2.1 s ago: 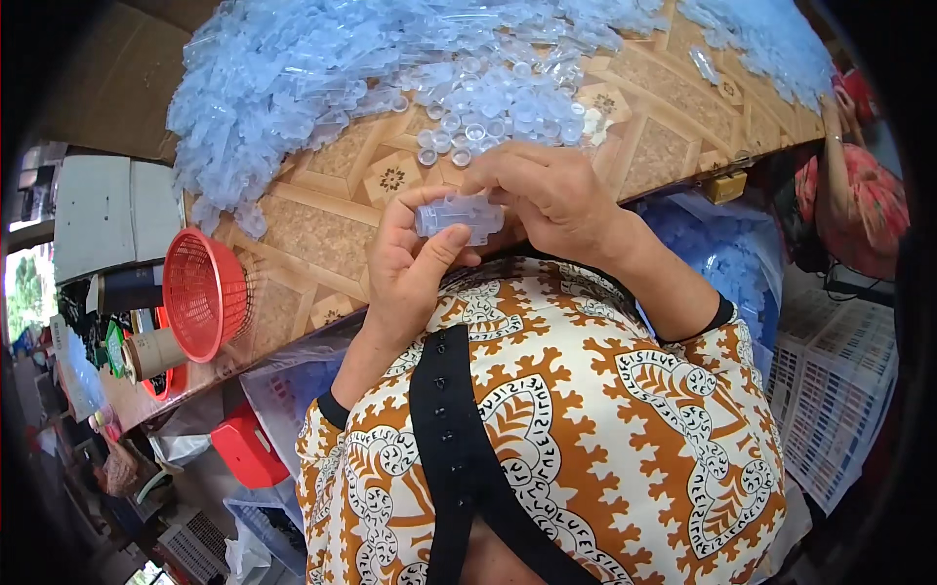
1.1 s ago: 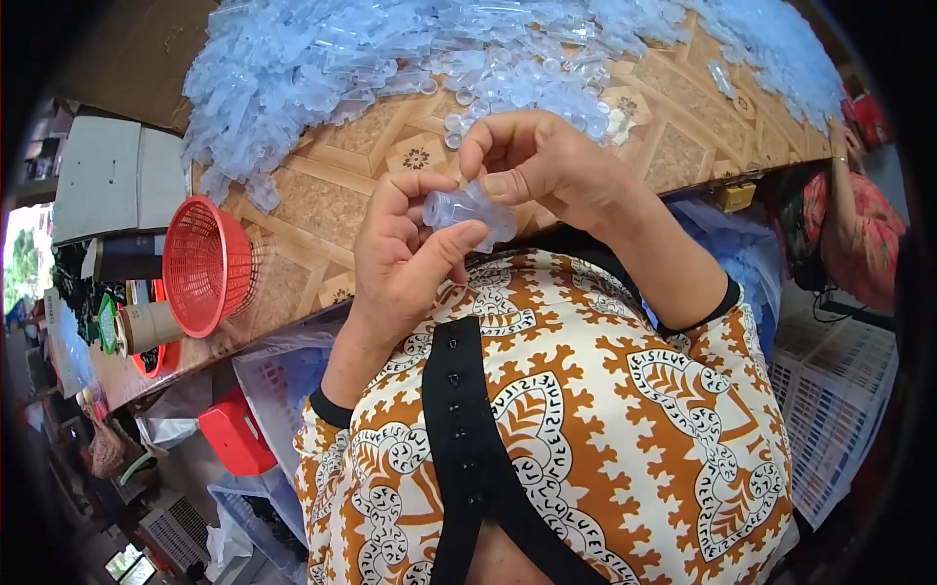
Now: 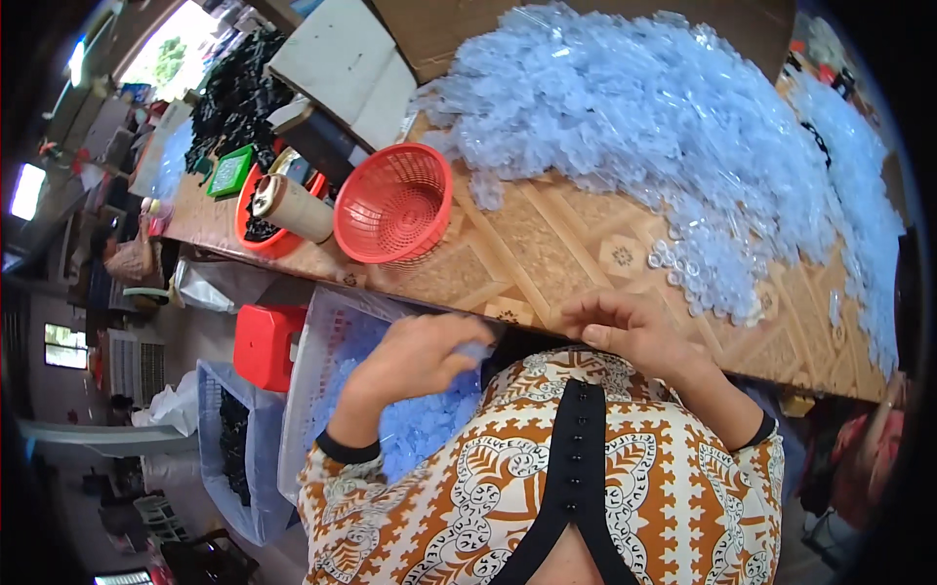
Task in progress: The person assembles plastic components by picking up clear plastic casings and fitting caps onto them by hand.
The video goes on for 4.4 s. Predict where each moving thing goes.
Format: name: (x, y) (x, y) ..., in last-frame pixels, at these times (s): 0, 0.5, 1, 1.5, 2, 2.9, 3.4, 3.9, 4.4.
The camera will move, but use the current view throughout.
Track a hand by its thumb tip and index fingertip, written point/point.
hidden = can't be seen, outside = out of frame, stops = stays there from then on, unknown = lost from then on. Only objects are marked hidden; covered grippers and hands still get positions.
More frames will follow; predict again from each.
white tissue: hidden hidden (294, 91) (770, 554) (793, 469) (772, 454) (774, 457) (789, 463) hidden
left hand: (473, 366)/(481, 338) (272, 133)/(259, 121) (260, 100)/(270, 103) (692, 451)/(683, 455) (737, 417)/(722, 430) (670, 324)/(678, 351) (563, 319)/(603, 348) (476, 292)/(536, 326) (516, 258)/(573, 296)
right hand: (583, 333)/(567, 309) (586, 325)/(571, 309) (609, 309)/(596, 292) (710, 261)/(700, 237) (704, 237)/(701, 219) (625, 188)/(629, 157) (610, 174)/(607, 157) (528, 198)/(496, 174) (600, 211)/(577, 187)

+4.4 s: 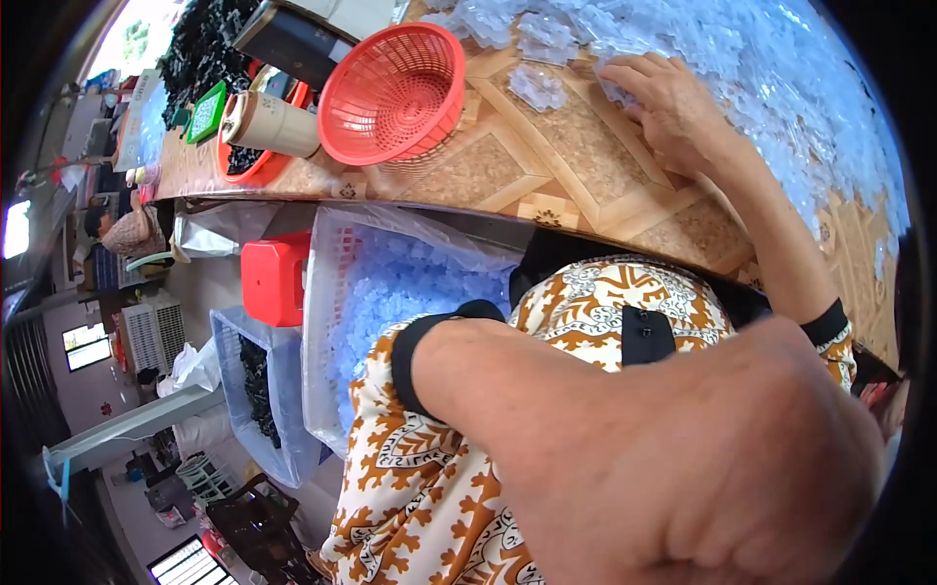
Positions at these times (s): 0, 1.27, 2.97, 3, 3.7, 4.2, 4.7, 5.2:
white tissue: hidden (268, 31) hidden hidden outside stops
clear plastic casing half: hidden hidden (682, 120) (686, 120) (690, 172) (602, 123) (615, 125) (629, 130)
clear plastic casing half: hidden hidden (651, 87) (651, 87) (651, 87) (644, 72) (654, 113) (673, 151)
left hand: (705, 115)/(758, 228) (265, 11)/(261, 20) (293, 12)/outside (412, 20)/outside (686, 180)/(692, 144) (605, 155)/(588, 92) (622, 162)/(603, 94) (637, 168)/(620, 97)
right hand: (650, 104)/(621, 74) (625, 148)/(600, 111) (689, 158)/(687, 136) (696, 156)/(693, 137) (714, 177)/(708, 164) (643, 131)/(638, 96) (650, 132)/(646, 89) (657, 173)/(654, 122)

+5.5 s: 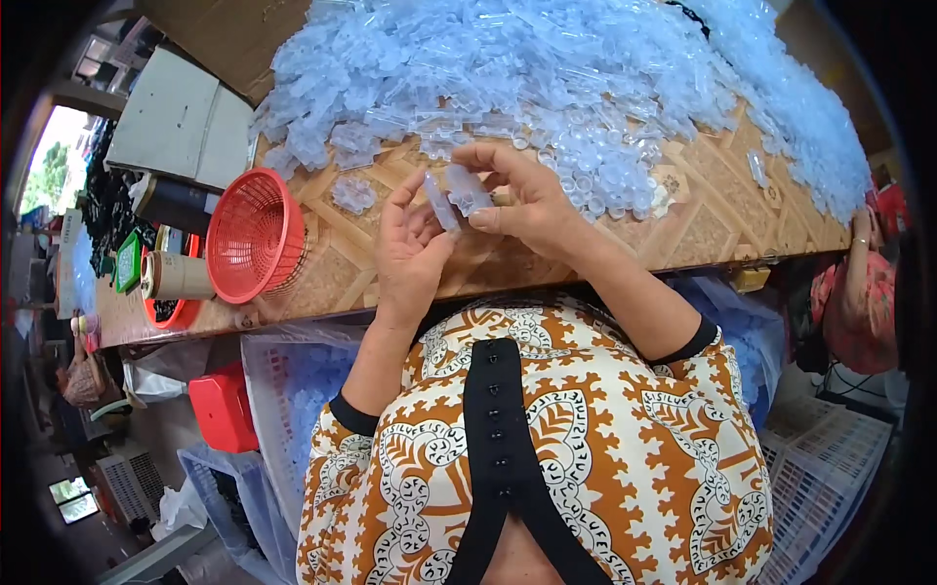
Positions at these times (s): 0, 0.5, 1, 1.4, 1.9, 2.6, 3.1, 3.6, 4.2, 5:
clear plastic casing half: (441, 202) (458, 195) (416, 207) (421, 209) (421, 209) (421, 211) (423, 207) (452, 177) (492, 194) (511, 198)
clear plastic casing half: hidden hidden hidden hidden (436, 133) (436, 140) (452, 143) (476, 149) (509, 194) (522, 196)
left hand: (455, 232)/(421, 169) (479, 233)/(444, 164) (437, 230)/(398, 184) (440, 232)/(402, 186) unknown
right hand: (475, 222)/(460, 157) (481, 236)/(464, 154) (486, 195)/(463, 158) (485, 156)/(464, 144) (476, 139)/(459, 129) (465, 127)/(452, 120) (429, 161)/(424, 139) (512, 138)/(480, 97) (516, 248)/(503, 158) (528, 239)/(524, 158)

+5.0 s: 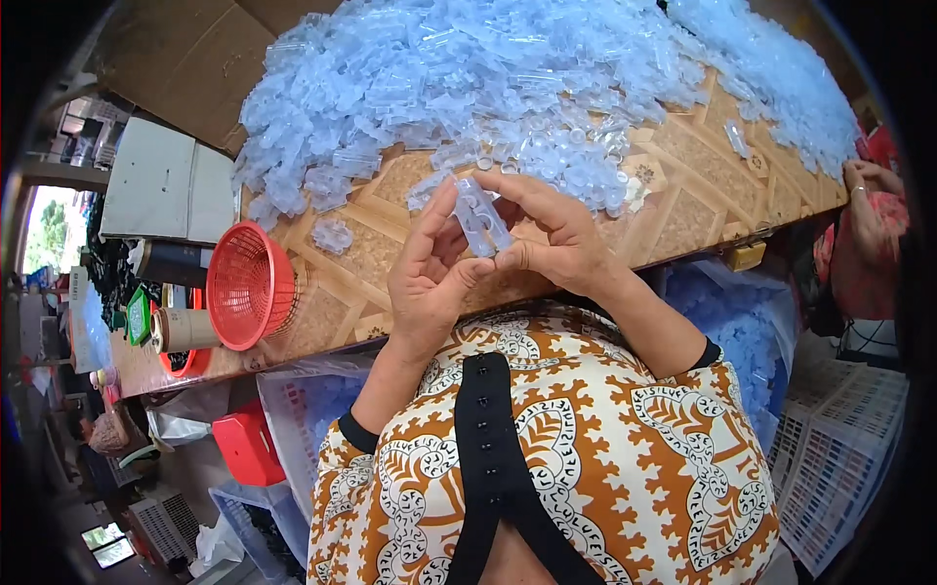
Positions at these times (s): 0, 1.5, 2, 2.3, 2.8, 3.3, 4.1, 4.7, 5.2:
clear plastic casing half: (476, 219) (475, 225) (475, 219) (479, 216) (473, 237) (512, 250) (504, 250) (509, 274) (514, 287)
clear plastic casing half: (486, 216) (482, 223) (481, 218) (482, 216) (476, 237) (514, 249) (506, 248) (510, 273) (514, 286)
small round clear cap: hidden hidden hidden hidden hidden (622, 150) (517, 239) (511, 268) hidden
left hand: (489, 262)/(451, 188) (491, 266)/(457, 196) (482, 256)/(456, 189) (492, 250)/(464, 189) (485, 248)/(466, 208) (518, 264)/(500, 229) (517, 264)/(499, 226) (523, 285)/(508, 239) (517, 297)/(528, 255)
right hand: (498, 258)/(481, 178) (509, 250)/(484, 187) (501, 247)/(478, 192) (495, 248)/(490, 191) (529, 244)/(495, 216) (622, 148)/(622, 143) (527, 238)/(516, 222) (522, 265)/(506, 239) (518, 284)/(497, 258)

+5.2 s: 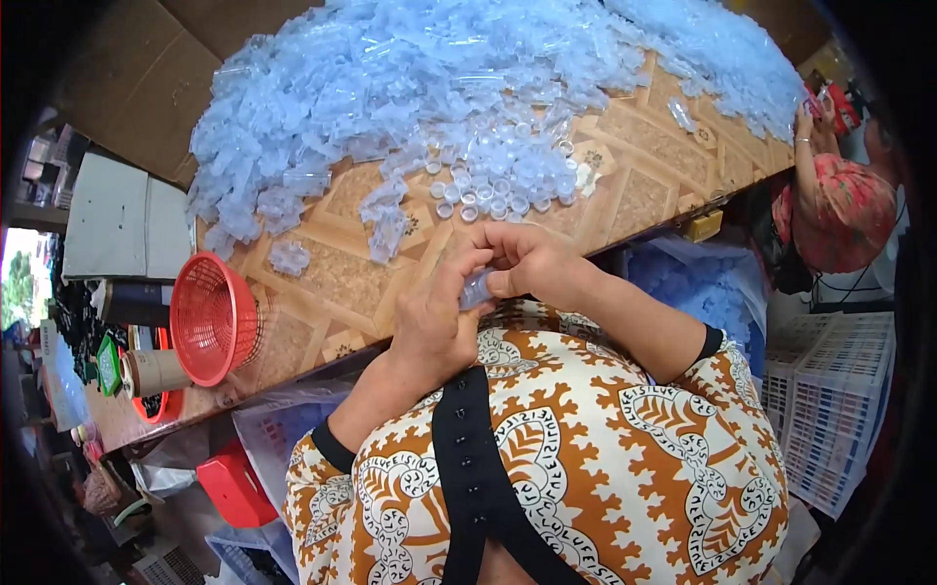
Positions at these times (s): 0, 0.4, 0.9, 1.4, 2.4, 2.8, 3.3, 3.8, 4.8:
clear plastic casing half: (476, 288) (423, 256) (324, 296) (330, 310) stops
clear plastic casing half: (476, 287) (424, 255) (325, 295) (330, 308) stops
clear plastic casing half: (382, 200) (382, 200) (382, 200) (375, 200) (384, 253) (386, 272) (394, 279) (401, 266) (415, 260)
clear plastic casing half: hidden hidden hidden hidden hidden hidden (397, 114) (398, 145) (435, 238)
left hand: (480, 298)/(486, 253) (430, 267)/(409, 230) (342, 308)/(326, 286) (340, 291)/(326, 265) (412, 268)/(365, 234) (417, 288)/(369, 252) (421, 297)/(380, 259) (427, 285)/(381, 240) (438, 284)/(405, 233)
right hand: (480, 284)/(455, 262) (462, 212)/(443, 197) (425, 187)/(400, 173) (406, 199)/(387, 187) (419, 206)/(400, 189) (424, 244)/(404, 231) (405, 131)/(402, 102) (398, 135)/(391, 125) (464, 237)/(413, 196)

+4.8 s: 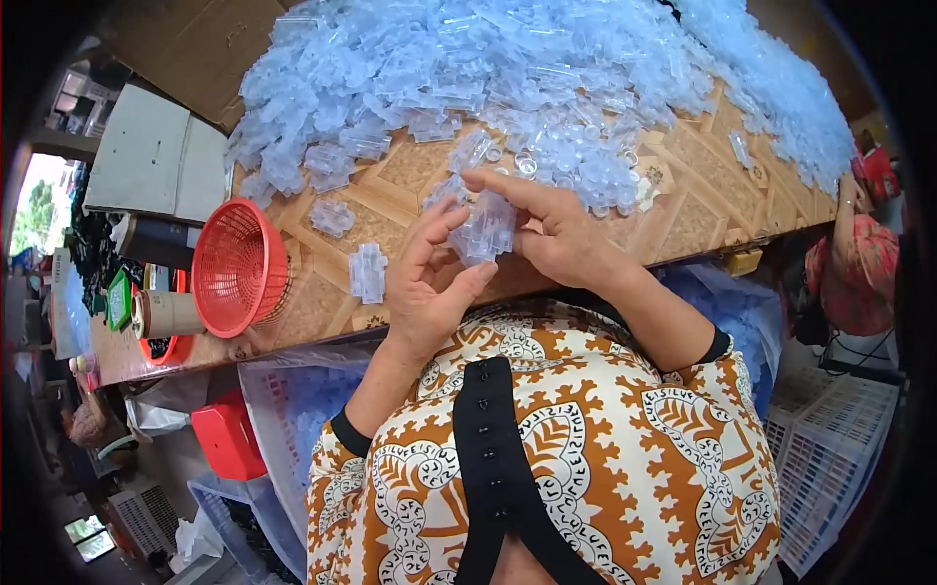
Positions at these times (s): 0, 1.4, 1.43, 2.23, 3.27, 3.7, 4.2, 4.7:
clear plastic casing half: (470, 241) (461, 244) (461, 244) (476, 239) (501, 239) (495, 234) (500, 241) (507, 255)
clear plastic casing half: (492, 222) (470, 239) (469, 239) (483, 236) (505, 238) (498, 233) (501, 239) (509, 251)
small round clear cap: hidden hidden hidden hidden hidden hidden (617, 197) (546, 228)
left hand: (487, 269)/(463, 211) (482, 275)/(442, 208) (482, 275)/(441, 207) (495, 279)/(451, 200) (507, 273)/(477, 194) (506, 253)/(482, 199) (505, 252)/(491, 219) (513, 272)/(495, 232)
right hand: (520, 227)/(477, 176) (494, 273)/(455, 199) (493, 272)/(454, 200) (506, 279)/(481, 192) (516, 274)/(501, 203) (498, 257)/(503, 199) (624, 212)/(625, 189) (553, 234)/(539, 215)

